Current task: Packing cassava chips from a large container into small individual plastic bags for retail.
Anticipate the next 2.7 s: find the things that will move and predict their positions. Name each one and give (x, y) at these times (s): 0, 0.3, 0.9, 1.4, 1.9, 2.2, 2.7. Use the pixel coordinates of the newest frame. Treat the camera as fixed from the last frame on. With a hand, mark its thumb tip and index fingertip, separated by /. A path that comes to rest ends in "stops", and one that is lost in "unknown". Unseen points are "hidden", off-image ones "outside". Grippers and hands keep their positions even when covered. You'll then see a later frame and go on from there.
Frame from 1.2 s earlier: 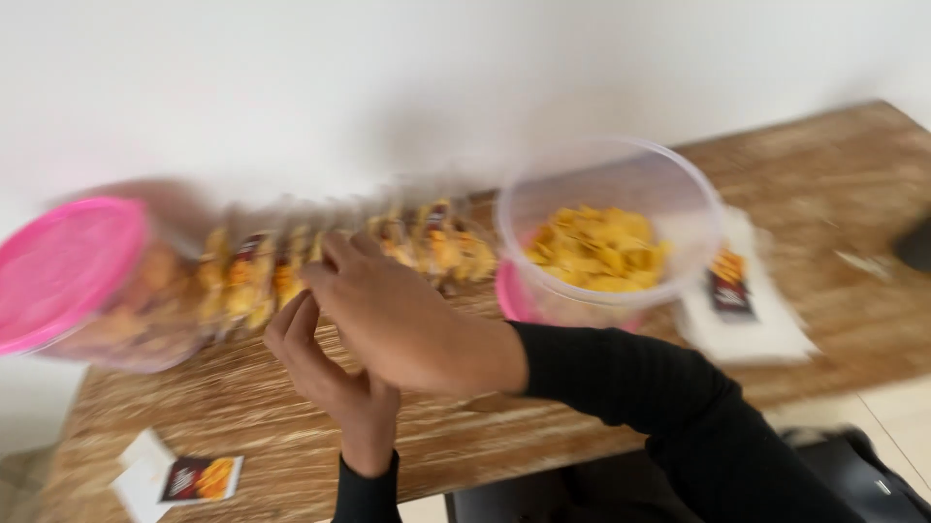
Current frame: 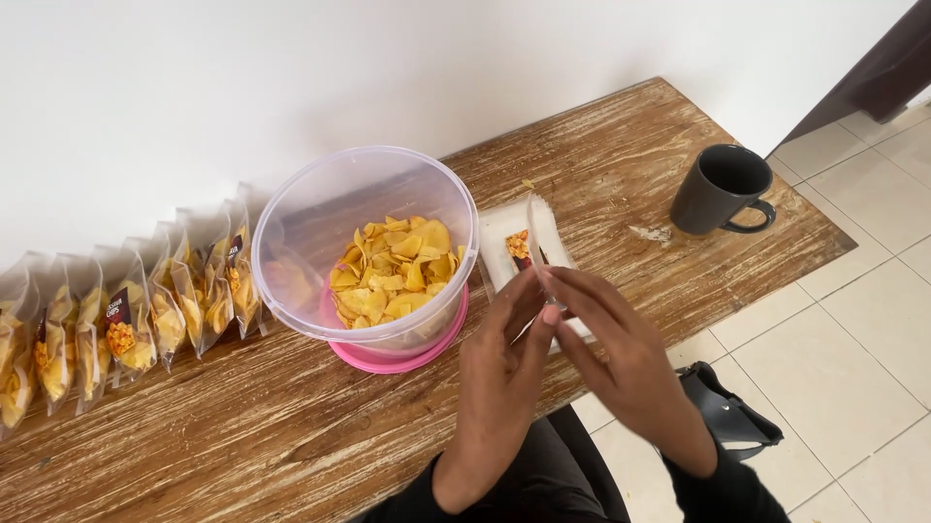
empty clear plastic bag: (538, 254) (541, 266) (513, 283) (559, 283) (493, 338) (513, 344) (274, 288)
left hand: (556, 315)/(539, 264) (555, 349)/(541, 299) (525, 362)/(520, 304) (514, 361)/(498, 376) (489, 410)/(466, 435) (475, 415)/(454, 442) (225, 403)/(302, 241)
right hand: (553, 329)/(542, 276) (556, 375)/(547, 313) (532, 369)/(534, 323) (514, 364)/(526, 360) (536, 439)/(502, 419) (633, 438)/(588, 374) (357, 307)/(369, 278)

